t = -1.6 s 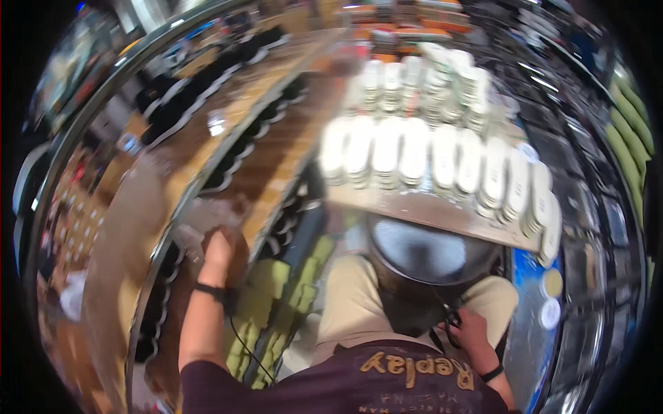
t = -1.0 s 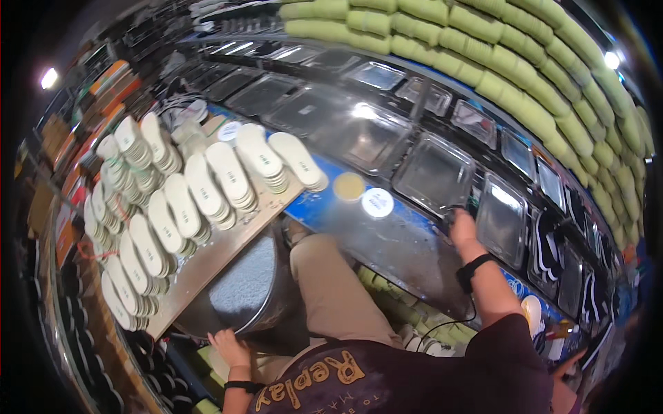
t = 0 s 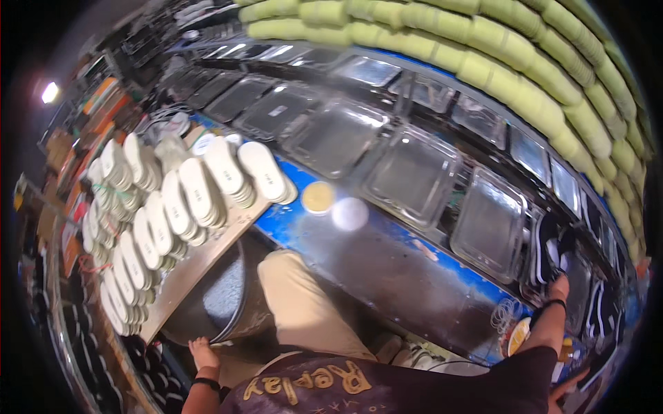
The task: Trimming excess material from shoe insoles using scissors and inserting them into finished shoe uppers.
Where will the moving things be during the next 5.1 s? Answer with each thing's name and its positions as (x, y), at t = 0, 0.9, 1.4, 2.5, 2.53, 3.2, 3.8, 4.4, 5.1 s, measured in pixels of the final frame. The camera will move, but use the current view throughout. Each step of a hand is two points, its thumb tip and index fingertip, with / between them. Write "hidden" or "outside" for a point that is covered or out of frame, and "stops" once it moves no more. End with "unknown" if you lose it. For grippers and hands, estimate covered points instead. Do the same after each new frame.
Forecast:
black scissors: (512, 275) (354, 274) (232, 346) (240, 336) (239, 335) (240, 353) (243, 350) (262, 327) (257, 334)
pair of black slip-on shoes: (546, 252) (256, 271) (183, 325) (184, 362) (185, 363) (164, 366) (176, 354) (170, 341) outside
left hand: (214, 350)/(207, 342) (224, 347)/(217, 338) (203, 340)/(203, 341) (190, 376)/(184, 368) (192, 377)/(185, 369) (171, 361)/(176, 348) (190, 350)/(195, 344) (241, 350)/(230, 352) outside
right hand: (551, 280)/(557, 272) (364, 269)/(364, 263) (235, 350)/(234, 343) (241, 348)/(251, 326) (240, 349)/(251, 327) (248, 367)/(256, 345) (251, 364)/(258, 342) (267, 344)/(277, 325) (267, 349)/(272, 330)

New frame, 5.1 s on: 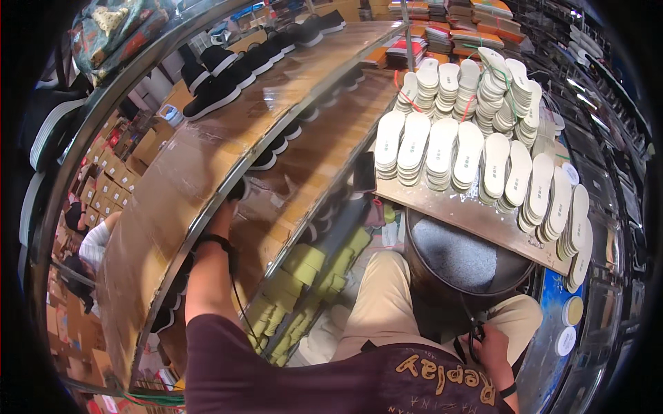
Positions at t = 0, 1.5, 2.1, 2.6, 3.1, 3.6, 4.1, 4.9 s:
black scissors: (473, 324) hidden outside (536, 376) (462, 305) (484, 307) (497, 294) (501, 306)
pair of black slip-on shoes: hidden hidden hidden (553, 329) (449, 248) (474, 255) (435, 264) (417, 267)
left hand: (242, 199)/(229, 196) (433, 265)/(426, 261) (425, 265)/(419, 263) (450, 283)/(447, 283) (441, 268)/(444, 260) (491, 269)/(474, 270) (446, 269)/(450, 270) (454, 266)/(457, 268)

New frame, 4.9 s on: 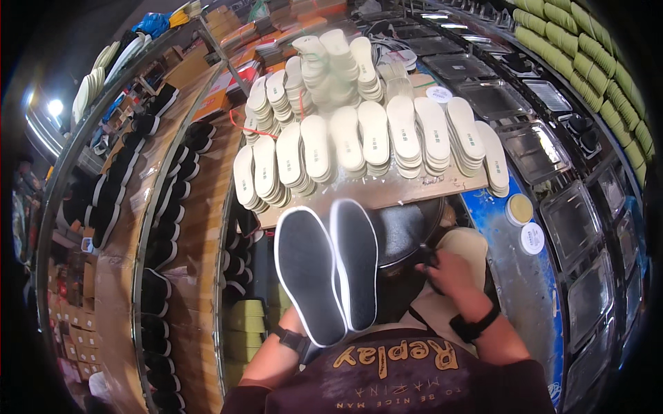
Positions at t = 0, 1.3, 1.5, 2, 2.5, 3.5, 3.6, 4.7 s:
black scissors: (427, 256) hidden hidden hidden (528, 310) stops
pair of black slip-on shoes: (327, 269) (373, 243) (373, 243) (373, 243) (373, 243) (374, 228) stops
white insole: (403, 128) (400, 122) (404, 121) (343, 149) (355, 221) (367, 268) (363, 264) (356, 242)
white insole: (433, 128) (428, 125) (430, 125) (417, 150) (395, 218) (397, 273) (395, 267) (395, 238)
left hand: (345, 255)/(351, 254) (396, 153)/(399, 148) (406, 144)/(403, 143) (317, 209)/(323, 195) (367, 246)/(347, 239) (369, 247)/(366, 248) (366, 244)/(363, 245) (384, 266)/(382, 254)
right hand: (420, 268)/(439, 264) (430, 161)/(433, 151) (433, 156)/(436, 152) (451, 204)/(444, 188) (396, 249)/(413, 240) (387, 253)/(391, 250) (389, 245)/(391, 243) (396, 277)/(396, 269)

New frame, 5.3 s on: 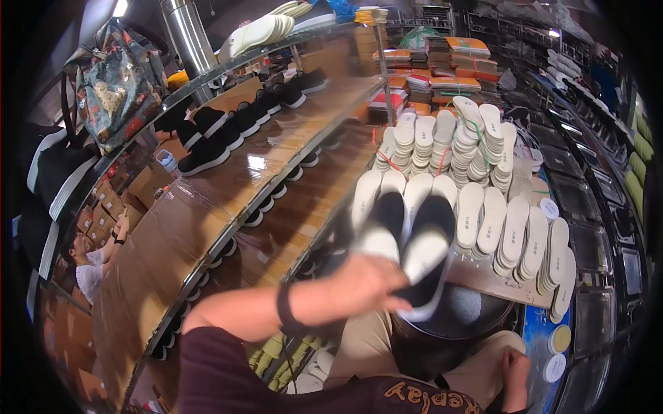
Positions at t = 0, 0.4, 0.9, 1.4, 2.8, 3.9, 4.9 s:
pair of black slip-on shoes: (406, 246) (277, 105) (272, 91) hidden hidden hidden hidden
left hand: (403, 309)/(398, 280) (280, 131)/(271, 116) (281, 102)/(276, 100) (429, 267)/(424, 266) (399, 316)/(398, 307) (392, 307)/(393, 300) (410, 331)/(414, 325)
right hand: (507, 358)/(508, 359) (499, 363)/(502, 355) (496, 358)/(503, 351) (491, 363)/(494, 362) unknown

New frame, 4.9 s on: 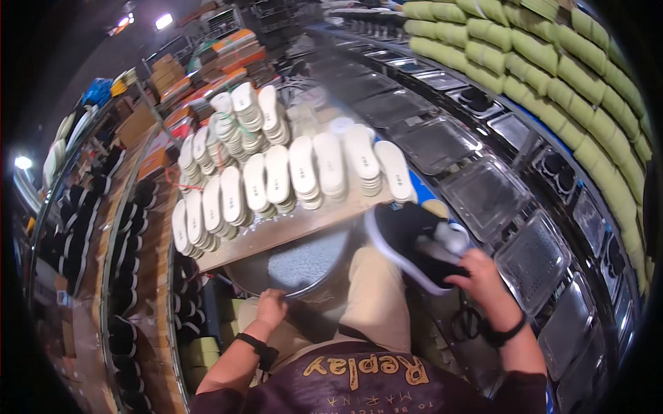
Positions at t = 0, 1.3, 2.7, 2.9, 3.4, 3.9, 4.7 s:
black scissors: (466, 318) (469, 313) (362, 272) (445, 295) hidden hidden hidden
pair of black slip-on shoes: (417, 244) (250, 279) (263, 290) (275, 271) stops
white insole: hidden hidden hidden (229, 193) (229, 193) (212, 199) (249, 263)
white insole: hidden hidden hidden (254, 183) (254, 183) (231, 188) (283, 255)
left hand: (283, 303)/(283, 296) (255, 283)/(263, 282) (260, 289)/(268, 293) (276, 279)/(270, 285) (222, 237)/(220, 233) (218, 223)/(217, 221) (267, 290)/(255, 287)
right hand: (449, 282)/(461, 268) (471, 332)/(485, 315) (369, 283)/(384, 276) (448, 305)/(459, 297) (357, 244)/(359, 240) (239, 214)/(242, 209) (294, 283)/(304, 265)

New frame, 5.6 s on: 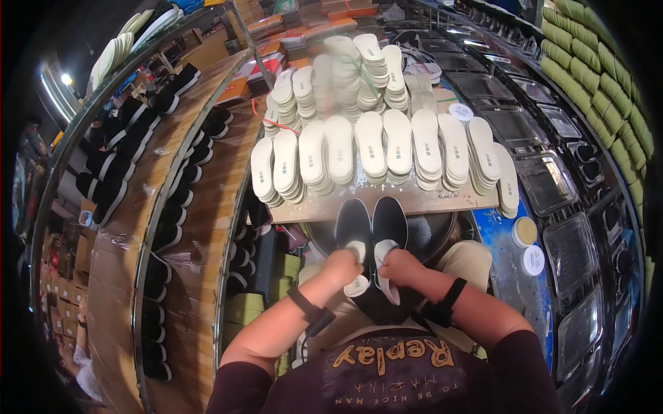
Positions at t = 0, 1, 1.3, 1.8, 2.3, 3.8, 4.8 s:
pair of black slip-on shoes: (372, 240) (374, 235) (372, 235) (352, 256) (223, 140) hidden hidden
white insole: (355, 265) (354, 247) (353, 252) (321, 265) (206, 145) hidden hidden
white insole: (386, 265) (391, 246) (391, 251) (358, 270) (231, 133) hidden hidden
left hand: (360, 268)/(354, 266) (365, 264)/(360, 259) (369, 285)/(364, 270) (357, 308)/(343, 292) (237, 164)/(228, 161) (343, 277)/(347, 266) (335, 267)/(334, 258)
right hand: (380, 269)/(387, 269) (384, 266)/(386, 257) (388, 281)/(385, 277) (454, 268)/(455, 264) (471, 275)/(474, 272) (563, 392)/(567, 391) unknown

